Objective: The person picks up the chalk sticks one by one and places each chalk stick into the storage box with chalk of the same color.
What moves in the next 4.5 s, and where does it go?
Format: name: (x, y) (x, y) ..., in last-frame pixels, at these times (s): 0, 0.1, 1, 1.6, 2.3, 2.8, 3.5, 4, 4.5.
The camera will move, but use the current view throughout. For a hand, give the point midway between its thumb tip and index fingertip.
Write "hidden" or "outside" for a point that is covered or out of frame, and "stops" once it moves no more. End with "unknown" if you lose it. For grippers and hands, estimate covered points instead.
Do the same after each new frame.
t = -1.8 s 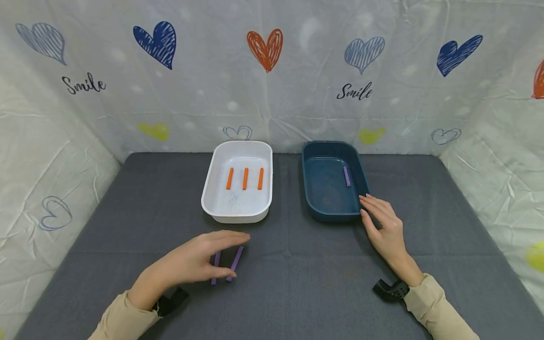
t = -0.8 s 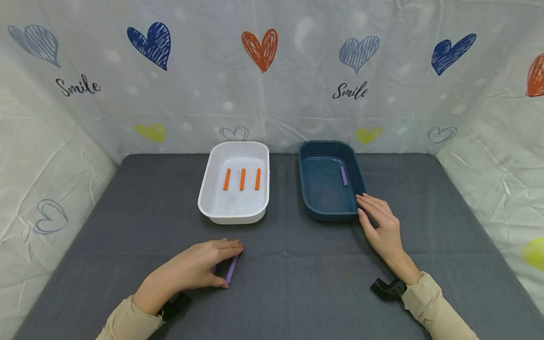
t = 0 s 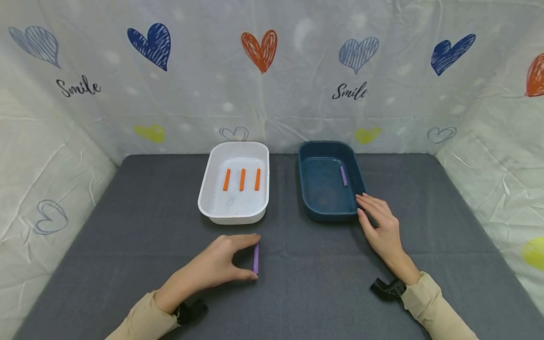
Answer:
purple chalk stick: (256, 258) (260, 256) (287, 229) (303, 203) (317, 182) (325, 172) (340, 156) (336, 160) (334, 165)
left hand: (244, 254) (248, 252) (273, 226) (289, 201) (303, 182) (311, 172) (325, 156) (322, 159) (321, 166)

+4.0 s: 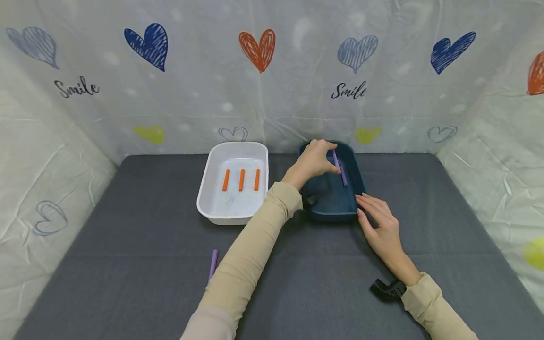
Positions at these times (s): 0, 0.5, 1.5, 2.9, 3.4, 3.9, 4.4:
purple chalk stick: (336, 160) (333, 165) hidden (327, 176) stops
left hand: (321, 159) (320, 165) (315, 177) (318, 164) (310, 164) (286, 173) (256, 189)

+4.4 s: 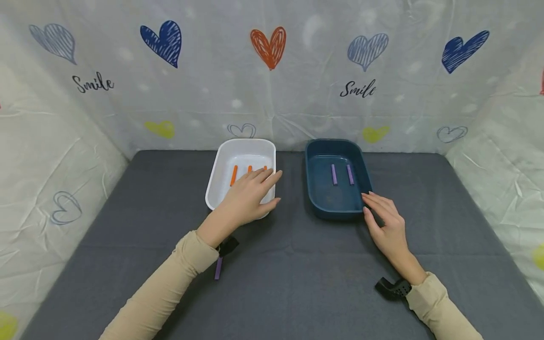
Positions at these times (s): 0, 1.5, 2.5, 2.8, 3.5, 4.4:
purple chalk stick: (218, 267) (218, 267) (218, 264) (218, 264) (221, 263) (240, 250)
left hand: (264, 185) (217, 261) (210, 260) (209, 260) (212, 258) (228, 247)

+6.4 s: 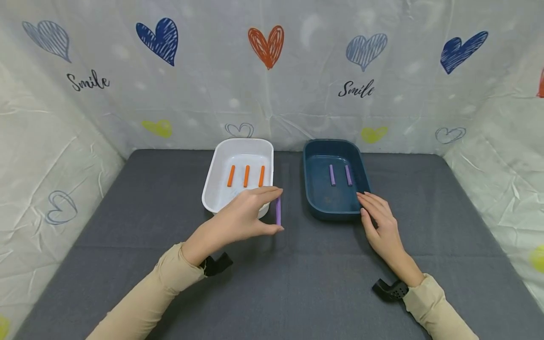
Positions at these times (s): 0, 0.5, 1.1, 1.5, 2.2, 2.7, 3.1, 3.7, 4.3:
purple chalk stick: (278, 211) (290, 199) (304, 182) (311, 172) (319, 164) (319, 163) hidden hidden hidden
left hand: (267, 209) (278, 197) (291, 182) (299, 174) (307, 166) stops

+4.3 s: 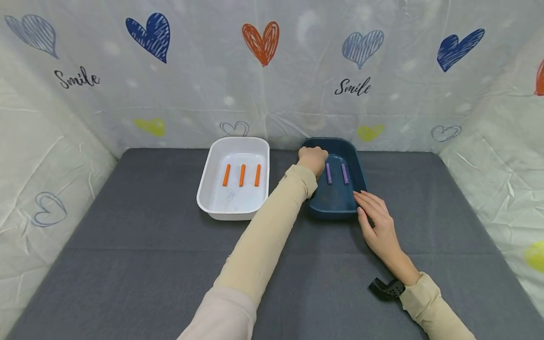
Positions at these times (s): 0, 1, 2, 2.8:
left hand: (304, 168) (303, 170) (309, 163) (296, 156)

